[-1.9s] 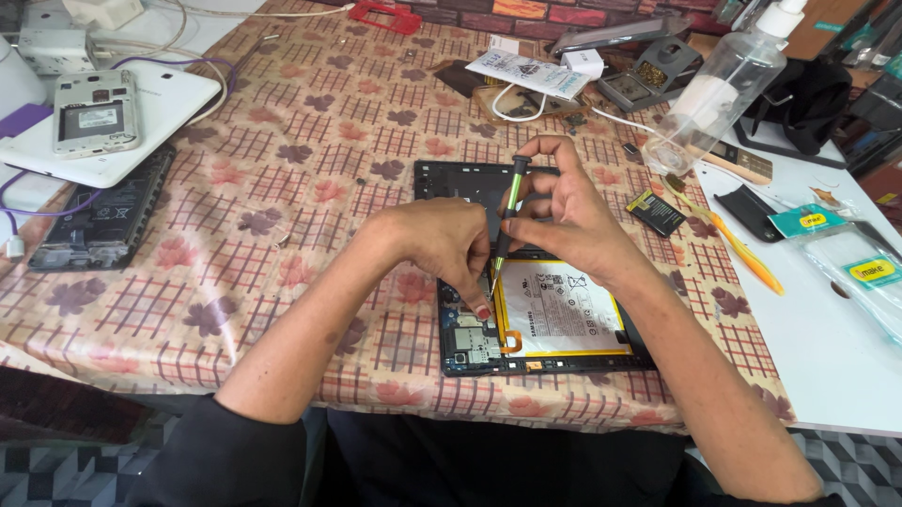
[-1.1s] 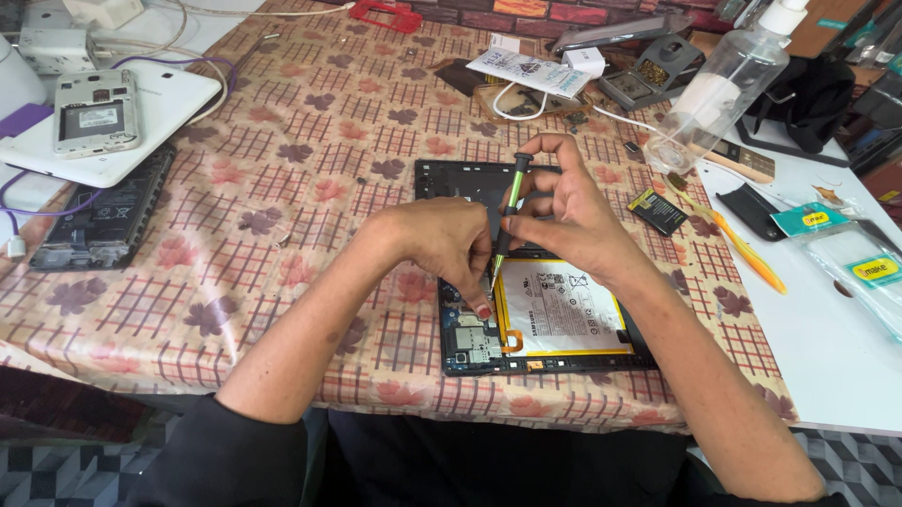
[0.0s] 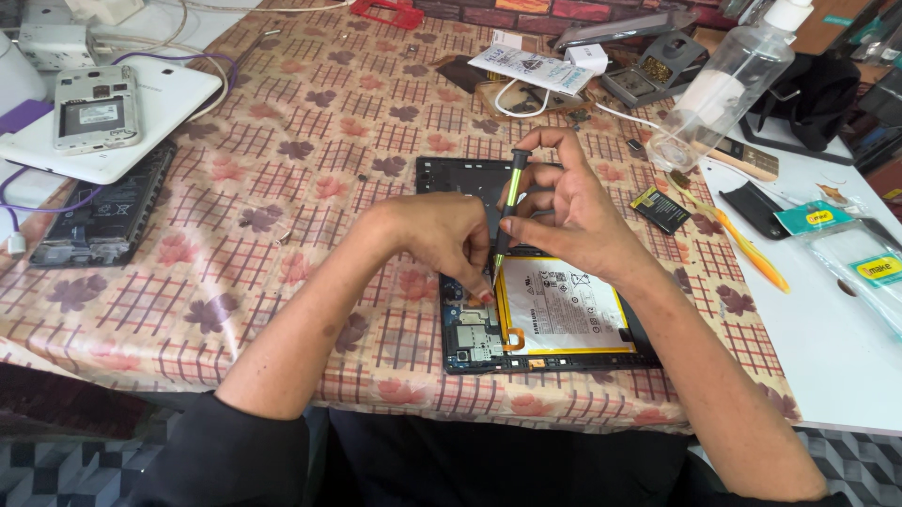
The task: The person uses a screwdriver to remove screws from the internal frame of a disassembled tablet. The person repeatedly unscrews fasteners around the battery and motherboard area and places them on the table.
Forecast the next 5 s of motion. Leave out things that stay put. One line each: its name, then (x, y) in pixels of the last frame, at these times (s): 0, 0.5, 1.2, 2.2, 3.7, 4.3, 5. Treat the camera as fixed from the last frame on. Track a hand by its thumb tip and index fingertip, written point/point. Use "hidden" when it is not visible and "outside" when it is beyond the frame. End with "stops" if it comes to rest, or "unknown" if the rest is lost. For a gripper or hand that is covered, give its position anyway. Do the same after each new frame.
left hand: (476, 302)/(461, 281) (479, 293)/(466, 277) (478, 294)/(464, 279) (476, 290)/(463, 277) (468, 322)/(459, 288) stops
right hand: (505, 228)/(522, 148) (507, 228)/(522, 149) (510, 222)/(529, 143) (506, 229)/(523, 148) (507, 241)/(523, 159) (505, 244)/(518, 164) (507, 248)/(522, 168)

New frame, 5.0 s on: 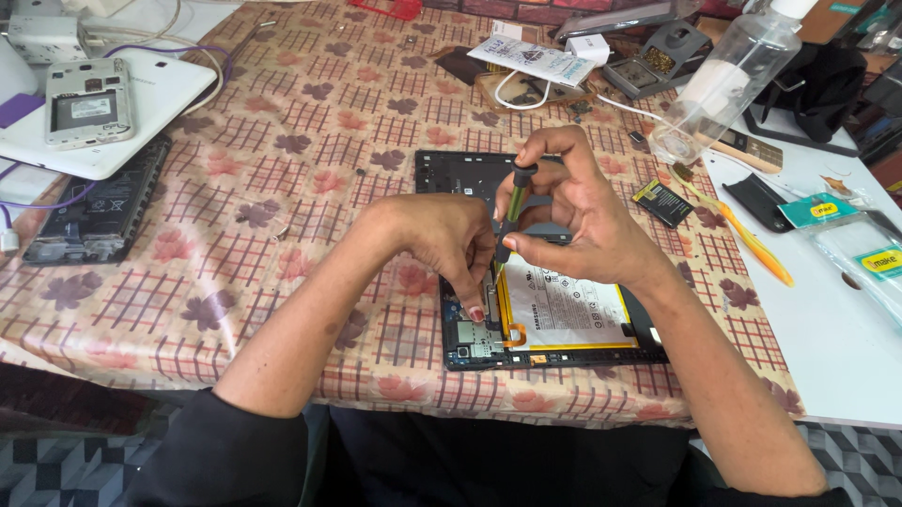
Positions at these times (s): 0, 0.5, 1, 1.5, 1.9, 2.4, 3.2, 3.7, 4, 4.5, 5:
left hand: (469, 318)/(459, 282) (469, 317)/(460, 282) (469, 316)/(457, 287) (473, 314)/(467, 284) (467, 314)/(464, 285) (466, 313)/(461, 283) (477, 268)/(471, 249) (478, 283)/(476, 263) (479, 279)/(461, 263) (480, 284)/(472, 267) (478, 283)/(468, 261)
right hand: (508, 244)/(524, 163) (499, 246)/(516, 170) (501, 233)/(532, 172) (515, 258)/(527, 195) (512, 223)/(549, 167) (498, 239)/(538, 174) (511, 224)/(533, 179) (484, 248)/(518, 188) (504, 253)/(527, 199) (503, 221)/(548, 166) (508, 248)/(518, 188)

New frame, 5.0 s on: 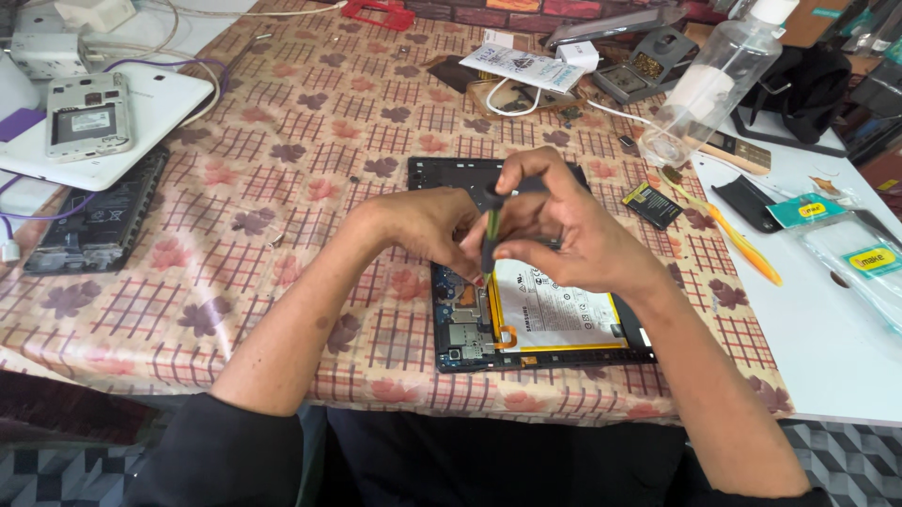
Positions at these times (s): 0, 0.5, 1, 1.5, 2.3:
black and green precision screwdriver: (490, 239) (496, 233) (494, 231) (531, 172) (542, 233)
left hand: (471, 285)/(461, 264) (474, 282)/(466, 264) (471, 241)/(466, 223) (467, 235)/(454, 221) (463, 338)/(520, 217)
right hand: (497, 250)/(506, 192) (486, 234)/(517, 178) (498, 244)/(510, 166) (525, 181)/(569, 120) (552, 243)/(544, 144)

